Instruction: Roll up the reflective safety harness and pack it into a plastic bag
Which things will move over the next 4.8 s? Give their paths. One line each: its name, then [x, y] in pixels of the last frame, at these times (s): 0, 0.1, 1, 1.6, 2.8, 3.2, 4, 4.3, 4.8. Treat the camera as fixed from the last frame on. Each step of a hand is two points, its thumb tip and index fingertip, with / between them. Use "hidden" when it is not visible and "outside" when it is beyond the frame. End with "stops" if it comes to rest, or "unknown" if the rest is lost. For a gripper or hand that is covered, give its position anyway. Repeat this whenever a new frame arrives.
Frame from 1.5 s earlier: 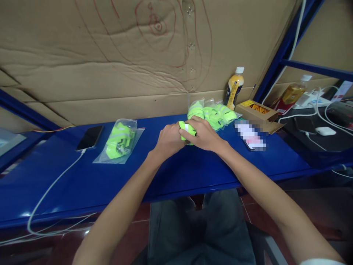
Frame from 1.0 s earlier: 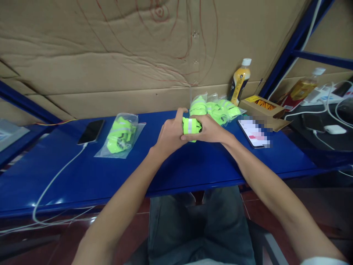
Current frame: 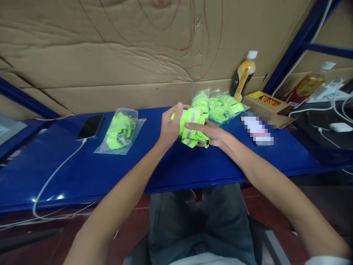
neon reflective safety harness: [193, 126] [193, 124] [179, 111] [188, 115] [185, 113] [184, 118] [186, 117] [188, 117] [198, 114]
left hand: [183, 100]/[191, 110] [177, 95]/[188, 103] [184, 103]/[180, 102] [187, 106]/[183, 105] [191, 103]/[184, 100] [187, 107]/[177, 106] [180, 108]/[180, 110] [180, 109]/[179, 109] [188, 109]/[190, 111]
right hand: [183, 124]/[186, 126] [186, 118]/[188, 120] [190, 112]/[198, 94] [189, 109]/[188, 110] [185, 114]/[193, 105] [186, 116]/[189, 112] [185, 116]/[190, 108] [183, 120]/[188, 105] [193, 112]/[199, 101]

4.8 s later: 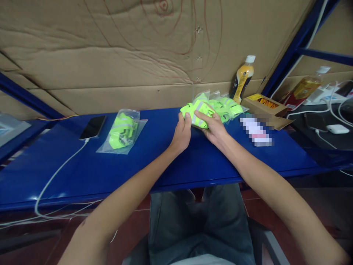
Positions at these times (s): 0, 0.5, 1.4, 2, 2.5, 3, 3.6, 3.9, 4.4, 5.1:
neon reflective safety harness: [197, 114] [201, 110] [203, 109] [204, 108] [206, 106] [197, 121] [190, 120] [190, 120] [186, 125] [187, 126]
clear plastic zip bag: [140, 130] [140, 130] [140, 130] [154, 123] [167, 115] [167, 123] [172, 102] [180, 103] [173, 106] [179, 102]
bagged neon harness: [124, 130] [121, 127] [117, 122] stops
left hand: [188, 110]/[190, 111] [152, 115]/[131, 111] [141, 109]/[126, 104] [175, 119]/[172, 117] [173, 100]/[163, 109] [178, 108]/[176, 116] [187, 105]/[181, 108] [186, 109]/[182, 109] [178, 110]/[174, 116] [180, 117]/[177, 122]
right hand: [193, 112]/[199, 102] [197, 109]/[203, 99] [198, 109]/[206, 99] [200, 107]/[208, 97] [204, 104]/[210, 95] [198, 123]/[194, 109] [186, 126]/[179, 117] [185, 127]/[179, 118] [184, 132]/[176, 125] [186, 135]/[177, 128]

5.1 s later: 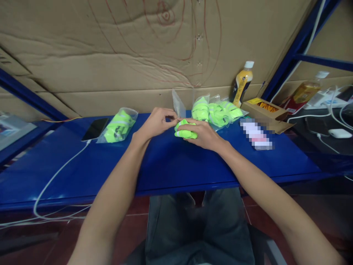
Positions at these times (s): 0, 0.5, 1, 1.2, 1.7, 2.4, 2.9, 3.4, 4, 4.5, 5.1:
neon reflective safety harness: [187, 129] [188, 131] [191, 131] [191, 130] [191, 128] [201, 139] [214, 111] [199, 118] [197, 121] [198, 122] [199, 117]
clear plastic zip bag: [179, 106] [176, 108] [179, 109] [178, 106] [174, 116] [168, 129] [175, 120] [172, 121] [169, 123] [167, 122] [171, 118]
left hand: [180, 120]/[177, 125] [180, 120]/[175, 125] [173, 120]/[169, 124] [173, 120]/[168, 123] [174, 116]/[172, 105] [182, 139]/[189, 114] [182, 128]/[183, 106] [191, 133]/[192, 109] [194, 133]/[190, 106] [198, 131]/[194, 104] [198, 134]/[191, 96]
right hand: [186, 138]/[177, 132] [189, 138]/[178, 134] [194, 135]/[184, 133] [195, 134]/[185, 132] [191, 135]/[182, 130] [200, 149]/[190, 139] [217, 112]/[217, 99] [194, 124]/[195, 109] [189, 123]/[193, 113] [191, 121]/[194, 115] [192, 114]/[197, 110]

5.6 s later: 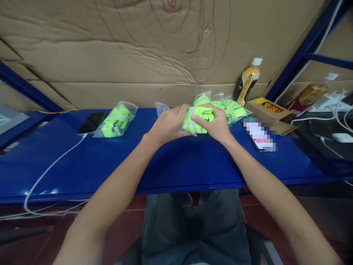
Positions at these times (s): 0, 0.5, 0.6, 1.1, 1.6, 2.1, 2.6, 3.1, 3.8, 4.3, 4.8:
neon reflective safety harness: [197, 120] [197, 120] [196, 121] [195, 120] [188, 117] [178, 125] [183, 124] [184, 131] [181, 119] [186, 119] [174, 109]
clear plastic zip bag: [170, 116] [167, 119] [167, 120] [170, 122] [169, 120] [178, 125] [185, 122] [185, 128] [179, 115] [187, 115] [173, 105]
left hand: [199, 134]/[192, 113] [202, 138]/[192, 114] [203, 138]/[193, 117] [199, 133]/[191, 116] [199, 129]/[190, 111] [197, 132]/[191, 103] [197, 124]/[194, 119] [198, 129]/[194, 127] [186, 101]/[180, 103] [191, 110]/[187, 110] [177, 98]/[174, 100]
right hand: [191, 117]/[196, 112] [192, 113]/[197, 113] [191, 114]/[197, 114] [192, 126]/[204, 125] [193, 124]/[192, 120] [188, 127]/[193, 129] [198, 109]/[191, 108] [191, 120]/[194, 125] [182, 121]/[187, 124] [183, 125]/[186, 123] [188, 117]/[192, 112]

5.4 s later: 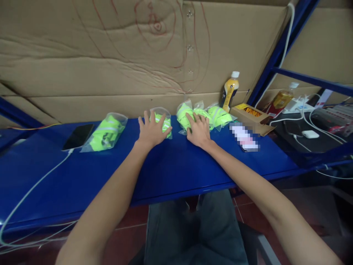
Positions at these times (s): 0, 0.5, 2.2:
neon reflective safety harness: [161, 124] [152, 124] [152, 124]
clear plastic zip bag: [161, 123] [152, 121] [152, 121]
bagged neon harness: [106, 133] [106, 133] [127, 127]
bagged neon harness: [185, 115] [182, 120] [171, 120]
bagged neon harness: [202, 117] [200, 114] [189, 121]
bagged neon harness: [220, 116] [220, 115] [205, 117]
left hand: [172, 127]/[165, 115] [184, 130]/[183, 116] [138, 120]/[134, 113]
right hand: [189, 128]/[186, 113] [195, 120]/[195, 111] [201, 117]/[202, 115]

